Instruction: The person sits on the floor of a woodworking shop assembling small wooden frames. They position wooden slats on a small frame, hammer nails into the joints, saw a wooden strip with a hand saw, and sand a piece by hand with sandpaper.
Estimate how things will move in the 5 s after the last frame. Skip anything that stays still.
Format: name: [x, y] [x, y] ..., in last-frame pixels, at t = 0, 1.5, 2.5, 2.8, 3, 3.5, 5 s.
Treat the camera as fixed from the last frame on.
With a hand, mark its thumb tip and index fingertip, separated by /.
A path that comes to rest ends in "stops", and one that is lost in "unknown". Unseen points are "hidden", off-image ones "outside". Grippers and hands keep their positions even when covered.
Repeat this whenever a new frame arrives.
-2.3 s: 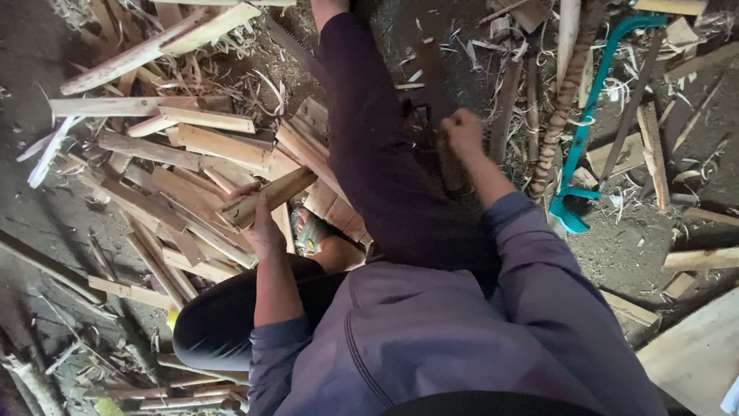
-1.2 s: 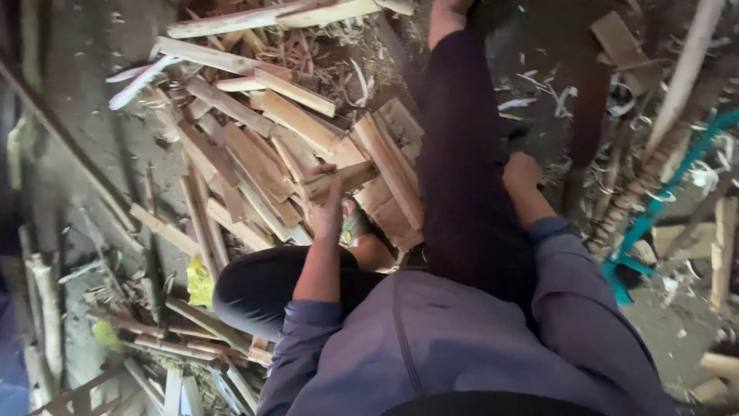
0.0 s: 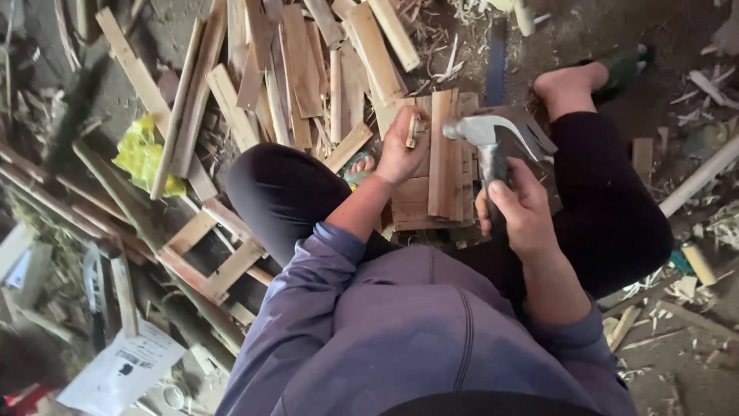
pale wooden slat with nail holes: [413, 129] [419, 133] [426, 162] [411, 138] [402, 140] [399, 132] [401, 138]
claw hammer: [494, 168] [485, 161] [506, 160] [506, 161] [494, 138] [441, 111] [440, 110]
left hand: [426, 135]/[429, 115] [428, 145]/[424, 100] [420, 125]/[411, 125] [411, 143]/[405, 136] [394, 135]/[392, 140] [394, 138]/[390, 144] [393, 139]/[398, 147]
right hand: [495, 183]/[486, 167] [488, 172]/[479, 167] [489, 193]/[498, 188] [491, 203]/[495, 209] [485, 177]/[485, 189] [447, 145]/[454, 157] [448, 142]/[458, 150]

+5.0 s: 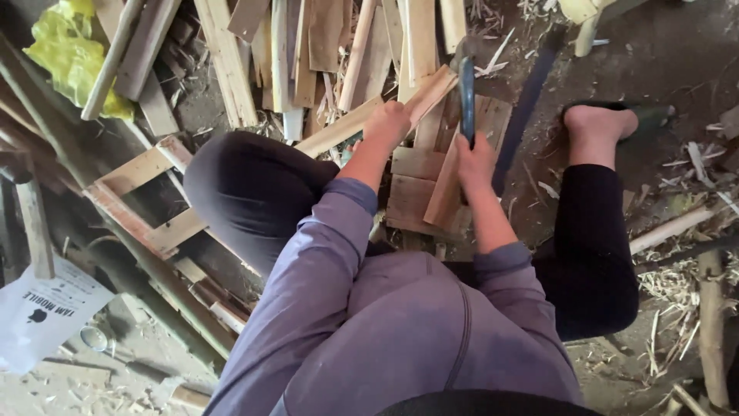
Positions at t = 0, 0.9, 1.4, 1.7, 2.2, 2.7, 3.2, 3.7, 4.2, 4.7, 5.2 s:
pale wooden slat with nail holes: [410, 111] [413, 107] [413, 108] [414, 109] [409, 115] [423, 101] [406, 96] [399, 111] stops
claw hammer: [466, 98] [474, 76] [473, 93] [498, 78] [492, 100] [508, 101] [498, 109] [484, 98] [476, 106] [469, 113] [465, 109]
left hand: [401, 110]/[403, 120] [402, 111]/[400, 119] [400, 114]/[402, 118] [404, 112]/[403, 120] [418, 134]/[397, 122] [421, 123]/[419, 123] [410, 124]/[397, 84] [399, 132]/[393, 98] [396, 131]/[391, 97] [404, 126]/[396, 101] [402, 120]/[394, 104]
right hand: [461, 136]/[466, 146] [477, 118]/[479, 125] [468, 131]/[472, 137] [485, 123]/[487, 135] [486, 138]/[488, 139] [499, 143]/[497, 145] [488, 148]/[487, 147] [481, 135]/[479, 135] [477, 141]/[474, 144] [469, 152]/[480, 137] [462, 147]/[474, 137]

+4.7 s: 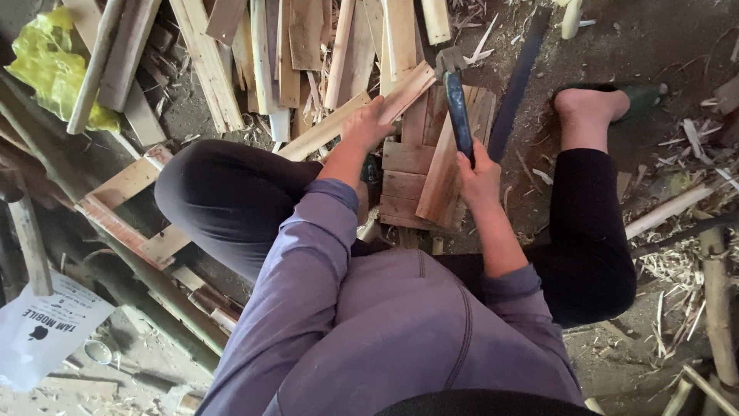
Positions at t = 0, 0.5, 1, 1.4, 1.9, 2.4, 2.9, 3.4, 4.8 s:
pale wooden slat with nail holes: [387, 110] [386, 108] [387, 102] [442, 113] [505, 166] [518, 193] [527, 148] [560, 170] [509, 178]
claw hammer: [457, 113] [453, 108] [464, 101] [541, 133] [585, 153] [606, 207] [599, 188] [599, 235] [567, 257]
left hand: [394, 128]/[385, 103] [392, 123]/[383, 107] [394, 121]/[383, 109] [448, 121]/[452, 124] [486, 192]/[499, 174] [495, 201]/[520, 188] [508, 174]/[520, 157] [549, 196]/[559, 183] [492, 169]/[502, 173]
right hand: [460, 153]/[470, 137] [453, 147]/[464, 136] [465, 137]/[464, 145] [508, 180]/[519, 172] [556, 181]/[581, 175] [591, 221]/[623, 215] [581, 221]/[591, 219] [586, 264]/[604, 262] [565, 313]/[579, 305]

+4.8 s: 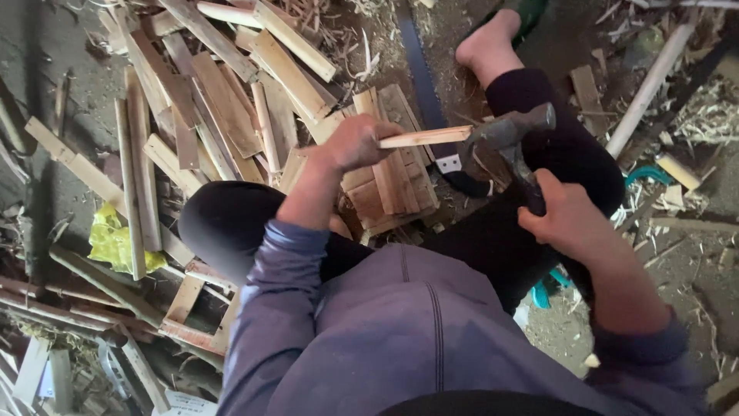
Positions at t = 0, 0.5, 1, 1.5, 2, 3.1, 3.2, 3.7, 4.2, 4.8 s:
pale wooden slat with nail holes: [413, 139] [415, 135] [417, 124] [426, 125] [412, 122] [316, 98] [320, 97] [377, 112] [376, 136] [297, 116]
claw hammer: [522, 168] [510, 161] [490, 155] [449, 160] [445, 169] [461, 175] stops
left hand: [394, 141]/[404, 138] [400, 153]/[400, 136] [406, 150]/[407, 136] [432, 164]/[427, 166] [414, 142]/[410, 134] [301, 87]/[311, 60] [306, 86]/[314, 61] [387, 113]/[387, 114] [388, 133]/[391, 119] [260, 101]/[290, 81]
right hand: [523, 217]/[536, 202] [511, 186]/[526, 190] [485, 188]/[512, 175] [444, 180]/[454, 172] [440, 185]/[454, 178] [421, 149]/[410, 138] [414, 148]/[410, 140] [437, 133]/[436, 128] [449, 152]/[464, 149] [428, 178]/[430, 163]

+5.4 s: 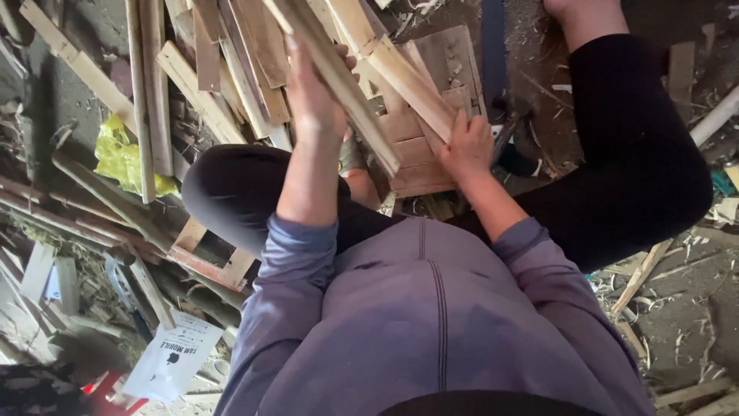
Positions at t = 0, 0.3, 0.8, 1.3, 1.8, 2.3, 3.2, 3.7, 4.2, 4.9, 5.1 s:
pale wooden slat with nail holes: [335, 81] [371, 97] [382, 99] [382, 99] [382, 105] [363, 76] [399, 75] [384, 88] [364, 70] [374, 72] [368, 105]
reddish-brown wooden slat: [413, 90] [421, 83] [431, 79] [391, 118] [411, 82] [357, 103] [452, 102] [420, 93] [410, 75] [430, 66] [400, 102]
tan wooden slat: [420, 75] [420, 75] [420, 75] [420, 75] [420, 75] [420, 75] [420, 75] [420, 75] [420, 75] [420, 103] [429, 97]
left hand: [294, 45]/[321, 35] [342, 48]/[353, 54] [367, 47]/[363, 64] [379, 37]/[361, 26] [347, 32]/[367, 33] [331, 27]/[369, 26] [435, 59]/[395, 12] [359, 30]/[362, 24] [389, 36]/outside [396, 64]/[381, 15] [388, 92]/[376, 62]
right hand: [450, 142]/[462, 110] [451, 148]/[450, 130] [444, 131]/[432, 125] [416, 198]/[426, 134] [424, 197]/[418, 147] [418, 185]/[417, 171] [420, 149]/[421, 123] [487, 139]/[450, 119] [426, 175]/[438, 134] [414, 153]/[428, 102] [438, 143]/[464, 98]

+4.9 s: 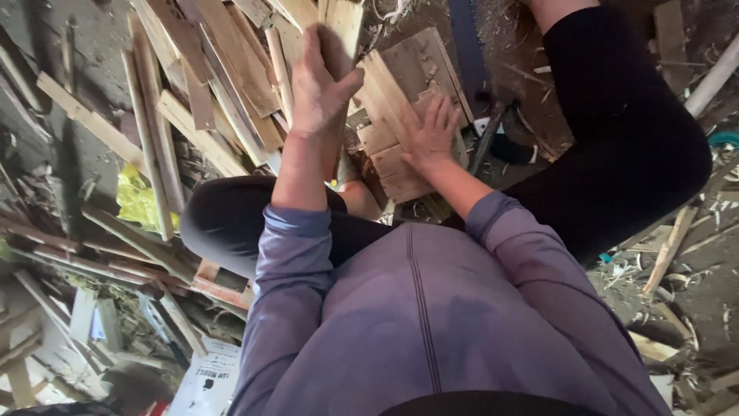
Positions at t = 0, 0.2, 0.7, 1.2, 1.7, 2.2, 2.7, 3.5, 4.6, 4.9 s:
pale wooden slat with nail holes: [335, 87] [345, 117] [350, 137] [354, 144] [345, 124] [366, 93] [373, 97] [368, 95] [367, 83] [366, 85]
reddish-brown wooden slat: [342, 84] [351, 117] [355, 137] [359, 144] [350, 125] [371, 96] [377, 101] [370, 90] [361, 79] [361, 81]
tan wooden slat: [393, 106] [401, 100] [413, 129] [416, 113] [409, 73] [517, 44] [537, 34] stops
hand saw with black handle: [471, 58] [471, 58] [471, 58] [471, 58] [471, 58] [471, 58] [471, 58] [445, 39] [429, 49] [423, 42]
left hand: [355, 76]/[330, 33] [361, 101]/[346, 74] [368, 111]/[353, 101] [367, 122]/[360, 113] [358, 100]/[350, 92] [393, 113]/[394, 66] [395, 98]/[390, 57] [393, 92]/[392, 58] [384, 77]/[387, 47] [387, 78]/[386, 43]
right hand: [403, 154]/[406, 103] [425, 141]/[441, 93] [432, 130]/[469, 113] [448, 124]/[448, 139] [456, 80]/[456, 96] [545, 53]/[543, 53] [520, 101]/[525, 87] [476, 131]/[486, 137] [498, 155]/[513, 127] [512, 145]/[528, 123]

